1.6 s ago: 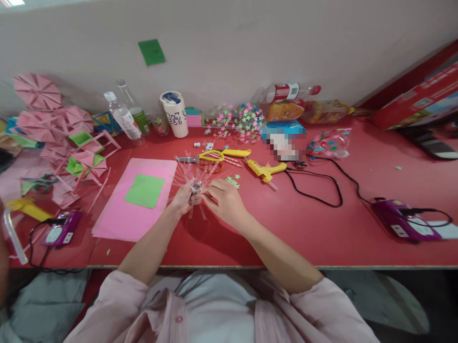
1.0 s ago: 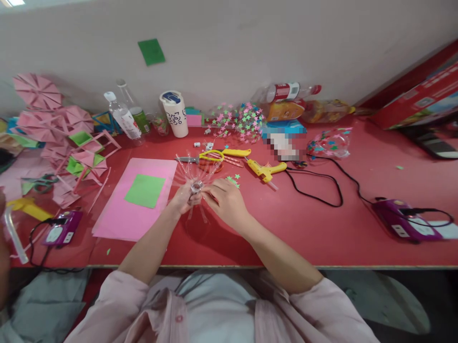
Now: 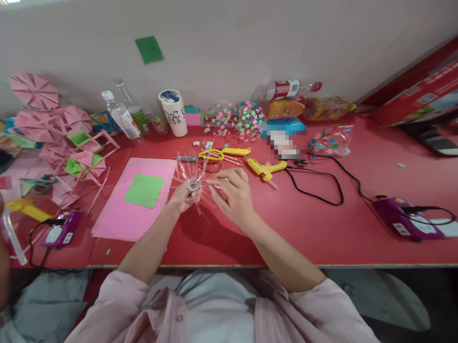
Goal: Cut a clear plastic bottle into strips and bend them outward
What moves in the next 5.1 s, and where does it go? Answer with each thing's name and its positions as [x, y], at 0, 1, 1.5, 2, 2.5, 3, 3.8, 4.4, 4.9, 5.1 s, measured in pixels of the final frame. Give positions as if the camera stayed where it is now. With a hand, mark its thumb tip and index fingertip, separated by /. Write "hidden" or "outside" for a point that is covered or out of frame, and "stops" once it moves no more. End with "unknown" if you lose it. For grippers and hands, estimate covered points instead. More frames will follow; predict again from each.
clear plastic bottle top cut into strips: [193, 185] [194, 185] [193, 185] [191, 181] [184, 175] [188, 180] [190, 181] [189, 186] stops
left hand: [198, 181]/[195, 187] [200, 181]/[196, 187] [198, 179]/[194, 188] [190, 170]/[192, 177] [187, 171]/[187, 171] [188, 168]/[188, 179] [192, 172]/[191, 184] [195, 173]/[189, 185] [198, 179]/[194, 184] [197, 179]/[194, 185]
right hand: [213, 183]/[205, 183] [210, 184]/[204, 181] [216, 189]/[205, 190] [230, 173]/[223, 174] [207, 179]/[206, 184] [203, 181]/[196, 176] [202, 176]/[205, 182] [206, 190]/[208, 196] [200, 192]/[201, 193] [201, 192]/[199, 192]

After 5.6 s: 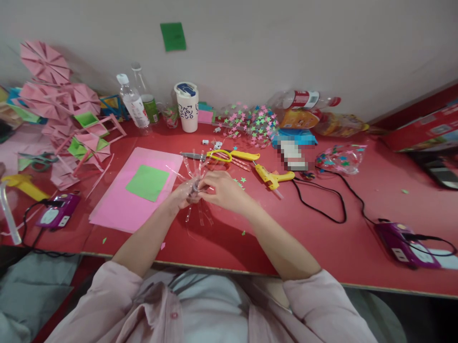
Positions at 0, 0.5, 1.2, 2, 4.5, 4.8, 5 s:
left hand: [207, 175]/[200, 186] [209, 177]/[200, 184] [207, 176]/[199, 183] [198, 168]/[196, 179] [197, 166]/[196, 178] [198, 166]/[198, 178] [198, 168]/[199, 174]
right hand: [200, 190]/[200, 192] [202, 187]/[201, 191] [201, 186]/[202, 190] [212, 179]/[210, 176] [211, 180]/[210, 180] [234, 164]/[230, 170] [235, 163]/[231, 168]

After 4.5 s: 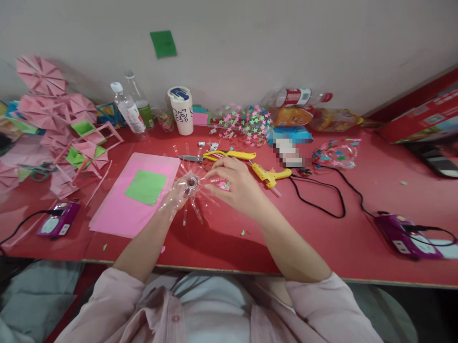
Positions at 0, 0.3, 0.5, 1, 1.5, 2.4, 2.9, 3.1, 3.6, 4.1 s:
clear plastic bottle top cut into strips: [192, 182] [192, 183] [194, 180] [196, 175] stops
left hand: [194, 168]/[193, 180] [195, 168]/[195, 180] [195, 170]/[196, 176] [195, 172]/[192, 170] [194, 172]/[191, 169] [198, 175]/[195, 172] [199, 173]/[194, 172] stops
right hand: [206, 182]/[206, 181] [227, 165]/[224, 170] [228, 164]/[225, 169] [217, 172]/[215, 172] [204, 177]/[202, 180] [210, 171]/[204, 181] [207, 176]/[206, 182] [205, 178]/[204, 179] [231, 164]/[228, 166] [206, 175]/[206, 178]

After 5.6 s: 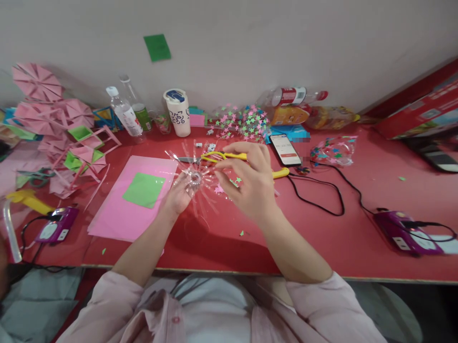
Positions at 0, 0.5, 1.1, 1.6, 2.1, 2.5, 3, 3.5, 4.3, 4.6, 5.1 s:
right hand: [218, 169]/[213, 172] [205, 174]/[197, 172] [204, 173]/[199, 174] [212, 175]/[203, 176] [204, 177]/[201, 170] [203, 176]/[197, 174] [203, 176]/[196, 179] [204, 177]/[197, 178] [209, 173]/[201, 172] [212, 173]/[208, 178] [212, 171]/[208, 177]

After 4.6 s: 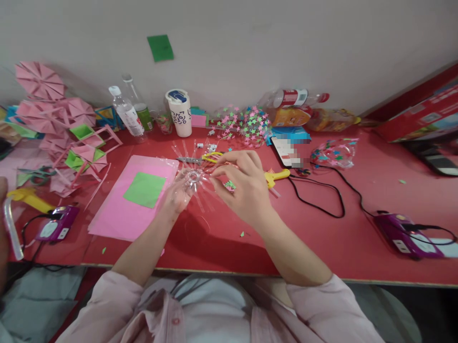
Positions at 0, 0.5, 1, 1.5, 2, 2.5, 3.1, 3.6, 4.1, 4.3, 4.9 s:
clear plastic bottle top cut into strips: [192, 177] [195, 179] [194, 178] [193, 179] [194, 178] [195, 178] [195, 176] [194, 177] [195, 182] [196, 184] [197, 187]
left hand: [191, 173]/[189, 171] [195, 177]/[192, 173] [194, 175]/[191, 173] [195, 177]/[193, 172] [197, 178]/[194, 173] [195, 176]/[192, 172] [194, 175]/[191, 173] [193, 175]/[189, 171] [194, 173]/[195, 175] [197, 175]/[196, 178] [202, 177]/[199, 184]
right hand: [214, 174]/[210, 178] [214, 171]/[210, 177] [206, 181]/[204, 176] [201, 182]/[201, 186] [203, 178]/[202, 187] [202, 181]/[202, 184] [204, 181]/[204, 182] [214, 174]/[213, 176] [216, 171]/[211, 177] [213, 173]/[209, 174] [208, 178]/[206, 174]

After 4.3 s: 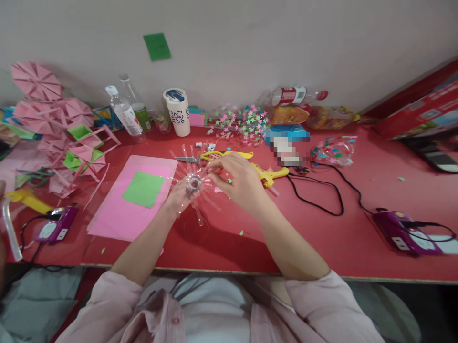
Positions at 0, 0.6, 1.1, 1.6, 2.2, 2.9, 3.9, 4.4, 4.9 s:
right hand: [211, 172]/[207, 173] [206, 178]/[204, 173] [205, 176]/[207, 176] [208, 176]/[200, 177] [204, 176]/[197, 176] [202, 179]/[197, 184] [208, 181]/[198, 183] [200, 184]/[199, 178] [203, 181]/[203, 180]

